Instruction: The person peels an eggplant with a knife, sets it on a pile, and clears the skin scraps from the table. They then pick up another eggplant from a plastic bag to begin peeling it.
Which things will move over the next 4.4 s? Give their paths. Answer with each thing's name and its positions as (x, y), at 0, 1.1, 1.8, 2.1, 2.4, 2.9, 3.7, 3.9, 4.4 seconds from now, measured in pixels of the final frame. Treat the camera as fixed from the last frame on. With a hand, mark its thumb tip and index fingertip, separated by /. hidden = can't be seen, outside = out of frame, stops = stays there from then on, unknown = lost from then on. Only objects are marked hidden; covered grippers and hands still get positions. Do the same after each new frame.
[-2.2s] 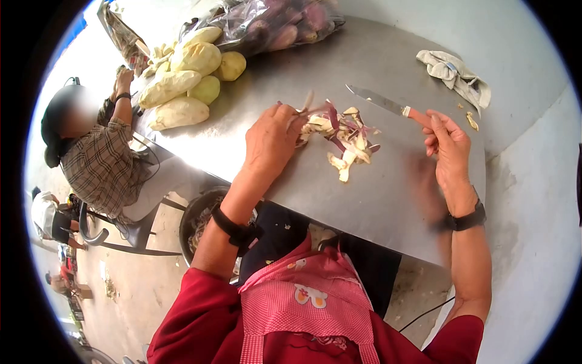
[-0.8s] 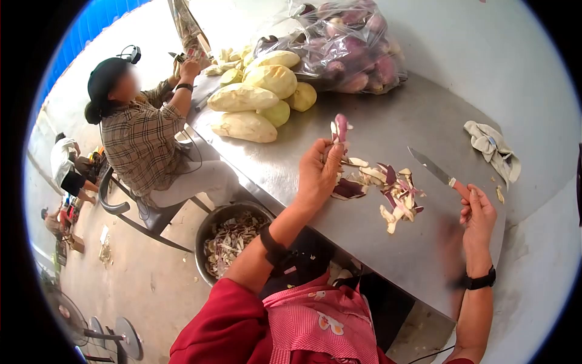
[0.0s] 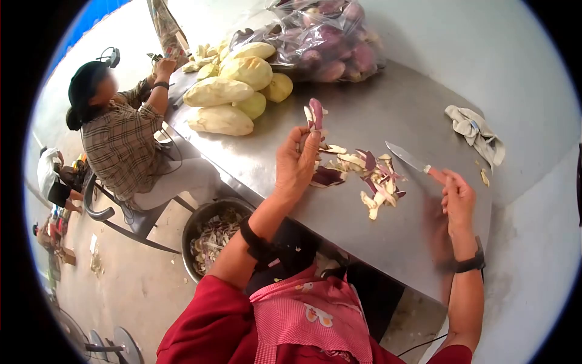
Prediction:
small bunch of purple eggplant peels: (315, 118) (300, 112) (302, 110) (306, 112) (307, 112) (295, 100) (293, 114) (293, 115) (269, 114)
left hand: (318, 131)/(317, 129) (304, 128)/(308, 125) (307, 127)/(309, 125) (309, 129)/(311, 126) (309, 129)/(310, 126) (299, 118)/(299, 115) (293, 125)/(295, 128) (293, 127)/(295, 128) (271, 128)/(274, 124)

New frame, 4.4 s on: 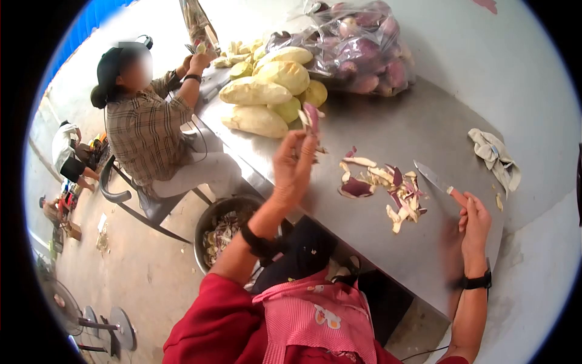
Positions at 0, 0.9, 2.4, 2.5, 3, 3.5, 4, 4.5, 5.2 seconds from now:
paring knife with orange handle: (446, 187) (446, 186) (443, 181) (444, 181) (452, 181) (451, 183) (449, 184) (437, 190) (404, 171)
heap of purple and white eggplant peels: (391, 187) (391, 187) (392, 193) (396, 193) (403, 197) (378, 194) (257, 164) hidden hidden
left hand: (311, 136)/(314, 133) (205, 199)/(200, 191) (383, 216)/(367, 150) (395, 221)/(382, 154) (419, 210)/(420, 193) (400, 191)/(395, 184) (281, 146)/(278, 153) (218, 202)/(215, 203) (223, 205)/(220, 213)
right hand: (470, 195)/(463, 192) (469, 194)/(464, 190) (465, 194)/(460, 188) (466, 195)/(461, 189) (475, 195)/(468, 189) (474, 195)/(467, 191) (472, 195)/(466, 191) (459, 198)/(456, 193) (430, 184)/(427, 174)

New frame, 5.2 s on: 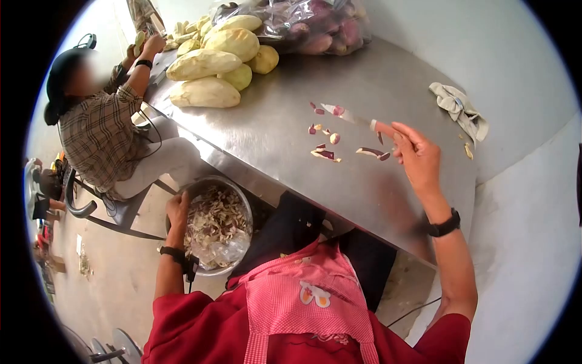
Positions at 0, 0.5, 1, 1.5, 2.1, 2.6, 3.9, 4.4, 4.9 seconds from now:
paring knife with orange handle: (367, 123) (343, 135) (402, 148) (346, 131) (357, 138) (409, 153) (420, 176) (372, 178) (388, 182)
small eggplant skin scraps: (331, 142) (324, 140) (326, 143) (319, 142) (320, 144) (313, 153) stops
left hand: (186, 190)/(185, 199) (231, 174)/(235, 186) (253, 174)/(257, 189) (267, 182)/(268, 199) (271, 182)/(283, 194) (270, 182)/(285, 194) (273, 182)/(290, 195) stops
right hand: (397, 133)/(393, 124) (378, 138)/(372, 129) (425, 169)/(424, 156) (378, 143)/(370, 130) (387, 153)/(383, 140) (432, 172)/(430, 160) (438, 205)/(438, 188) (394, 211)/(391, 193) (401, 214)/(404, 198)

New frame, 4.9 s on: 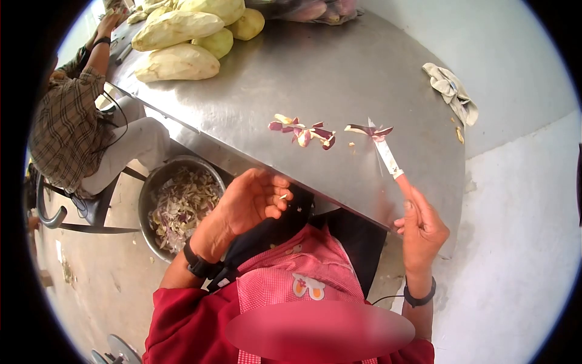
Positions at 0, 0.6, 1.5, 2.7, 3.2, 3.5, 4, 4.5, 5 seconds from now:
paring knife with orange handle: (395, 168) (359, 166) (392, 159) (425, 164) (406, 162) (374, 184) (350, 200) (337, 207) (343, 183)
small eggplant skin scraps: (306, 133) (304, 132) (301, 135) (189, 183) hidden hidden hidden hidden hidden
last few bits of purple peel: hidden hidden hidden (308, 163) (308, 163) (309, 162) (289, 183) (287, 194) (280, 198)
left hand: (262, 168)/(284, 183) (258, 168)/(280, 190) (298, 136)/(280, 110) (215, 168)/(198, 185) (224, 176)/(227, 189) (277, 182)/(286, 192) (278, 176)/(278, 188) (281, 185)/(286, 184) (266, 180)/(281, 188)
right hand: (408, 203)/(412, 186) (381, 199)/(384, 182) (414, 190)/(418, 173) (450, 192)/(448, 178) (431, 189)/(430, 177) (408, 210)/(407, 195) (387, 228)/(386, 211) (375, 230)/(372, 214) (377, 212)/(376, 194)

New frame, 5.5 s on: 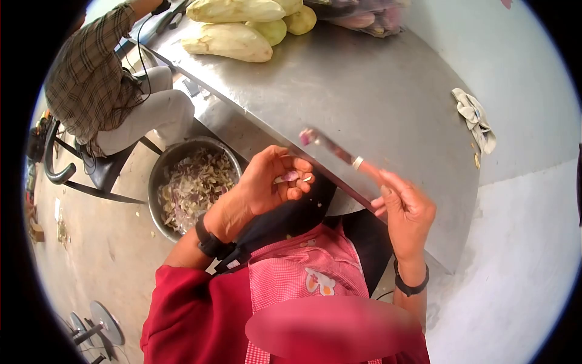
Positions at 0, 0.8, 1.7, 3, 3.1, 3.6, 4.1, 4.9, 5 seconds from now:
paring knife with orange handle: (352, 159) (317, 174) (369, 171) (428, 164) stops
last few bits of purple peel: (292, 177) (270, 170) hidden hidden hidden hidden hidden hidden hidden
left hand: (285, 145)/(307, 163) (285, 169)/(285, 153) (187, 176)/(179, 157) (319, 110)/(306, 104) (319, 110)/(306, 106) (318, 111)/(308, 104) (316, 113)/(306, 104) (314, 109)/(301, 104) (315, 110)/(306, 101)
right hand: (384, 184)/(382, 169) (358, 205)/(352, 189) (418, 227)/(411, 208) (427, 44)/(427, 44) (405, 14)/(407, 12) outside outside outside outside

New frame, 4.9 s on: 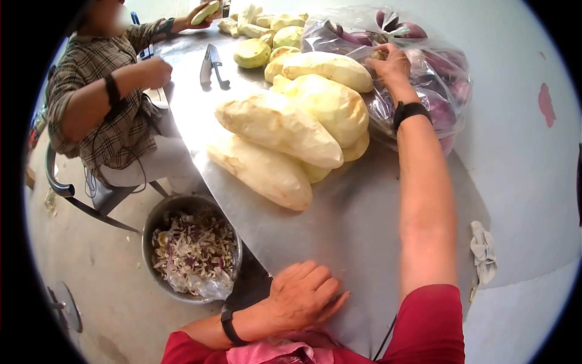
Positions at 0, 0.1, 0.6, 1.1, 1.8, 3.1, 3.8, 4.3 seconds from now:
dried brown eggplant stem cap: (379, 55) (408, 45) (404, 75) (155, 243) hidden hidden hidden hidden
long reddish-purple unpeeled eggplant: hidden (372, 65) (372, 65) (372, 65) (374, 64) (431, 135) (335, 245) (324, 247)
left hand: (340, 291)/(330, 288) (341, 290)/(335, 284) (339, 291)/(332, 286) (340, 292)/(330, 287) (339, 290)/(335, 283) (341, 288)/(335, 286) (316, 275)/(306, 229) (297, 261)/(303, 230)
right hand: (366, 58)/(378, 48) (390, 43)/(400, 36) (415, 61)/(396, 64) (159, 263)/(164, 232) (370, 57)/(378, 56) (489, 121)/(476, 114) (409, 245)/(390, 239) (400, 248)/(377, 248)

